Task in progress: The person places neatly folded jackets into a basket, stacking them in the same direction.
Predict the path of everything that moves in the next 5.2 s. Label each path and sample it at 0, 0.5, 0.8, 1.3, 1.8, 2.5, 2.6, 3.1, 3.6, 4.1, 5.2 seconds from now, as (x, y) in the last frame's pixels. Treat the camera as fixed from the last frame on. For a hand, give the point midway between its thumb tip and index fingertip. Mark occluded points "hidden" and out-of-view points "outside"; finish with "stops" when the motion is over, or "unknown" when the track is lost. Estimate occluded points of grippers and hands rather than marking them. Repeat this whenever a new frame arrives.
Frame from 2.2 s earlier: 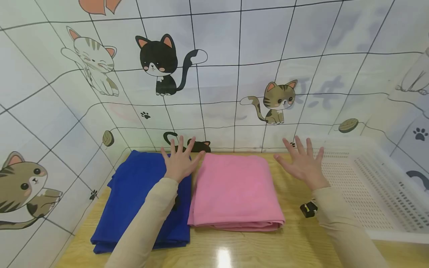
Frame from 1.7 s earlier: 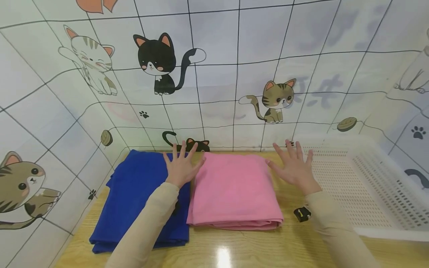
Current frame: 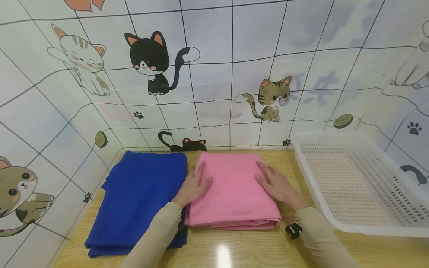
folded pink jacket: (232, 189) (232, 189) (231, 189) (230, 187) (234, 187) (245, 180) (247, 180) (257, 171) (271, 163) (290, 161) (323, 160)
left hand: (210, 170) (209, 174) (207, 176) (206, 175) (210, 172) (217, 163) (218, 163) (226, 155) (239, 147) (254, 145) (286, 149)
right hand: (261, 168) (260, 170) (258, 171) (256, 171) (263, 171) (276, 165) (278, 164) (289, 153) (303, 145) (323, 143) (354, 142)

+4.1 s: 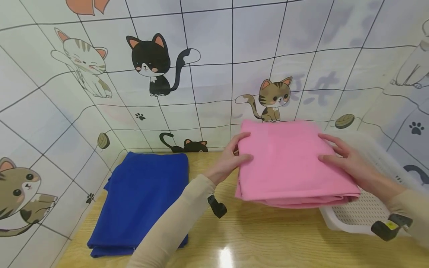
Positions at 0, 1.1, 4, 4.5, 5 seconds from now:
folded pink jacket: (290, 161) (324, 160) (365, 176) (358, 180) (357, 181)
left hand: (255, 145) (286, 150) (333, 170) (333, 173) (315, 167)
right hand: (323, 143) (355, 143) (387, 153) (373, 156) (362, 155)

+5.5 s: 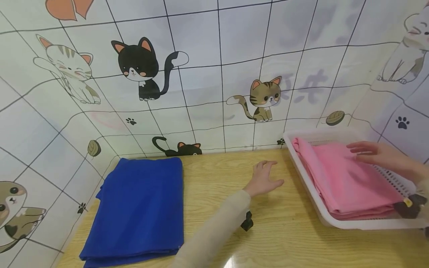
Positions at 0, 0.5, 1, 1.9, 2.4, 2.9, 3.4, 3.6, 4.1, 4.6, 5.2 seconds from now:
left hand: (284, 171) (260, 172) (244, 176) (224, 180) (215, 180) (205, 179) (198, 180) (195, 179) (182, 179) (167, 182) (147, 186)
right hand: (353, 151) (349, 153) (330, 155) (307, 159) (293, 158) (281, 158) (271, 161) (267, 163) (258, 170) (247, 176) (235, 184)

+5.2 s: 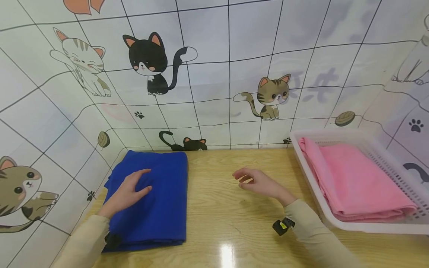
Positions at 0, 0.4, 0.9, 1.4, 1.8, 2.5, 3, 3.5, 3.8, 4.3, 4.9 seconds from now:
folded blue jacket: (144, 199) (144, 199) (144, 199) (145, 199) (147, 199) (157, 200) (157, 201) (156, 200) (156, 200) (155, 199) (162, 200)
left hand: (153, 179) (135, 177) (119, 180) (123, 184) (124, 185) (130, 187) (129, 187) (128, 190) (128, 190) (128, 189) (134, 188)
right hand: (238, 181) (237, 185) (239, 189) (240, 193) (236, 196) (223, 191) (197, 186) (188, 183) (187, 183) (187, 183) (191, 180)

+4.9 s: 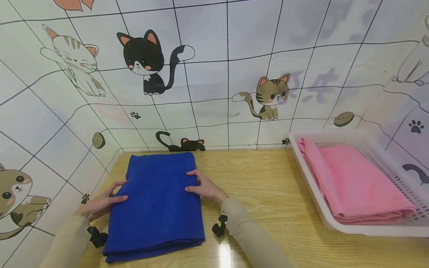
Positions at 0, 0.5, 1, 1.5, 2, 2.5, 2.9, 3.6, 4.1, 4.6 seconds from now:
folded blue jacket: (159, 203) (163, 204) (174, 203) (190, 193) (205, 187) (218, 185) (220, 182) (229, 179) (239, 177) (252, 173)
left hand: (130, 190) (133, 190) (143, 189) (159, 179) (171, 174) (185, 171) (187, 168) (194, 165) (202, 162) (213, 158)
right hand: (189, 182) (193, 180) (204, 180) (222, 173) (237, 168) (250, 166) (253, 164) (261, 158) (271, 156) (286, 152)

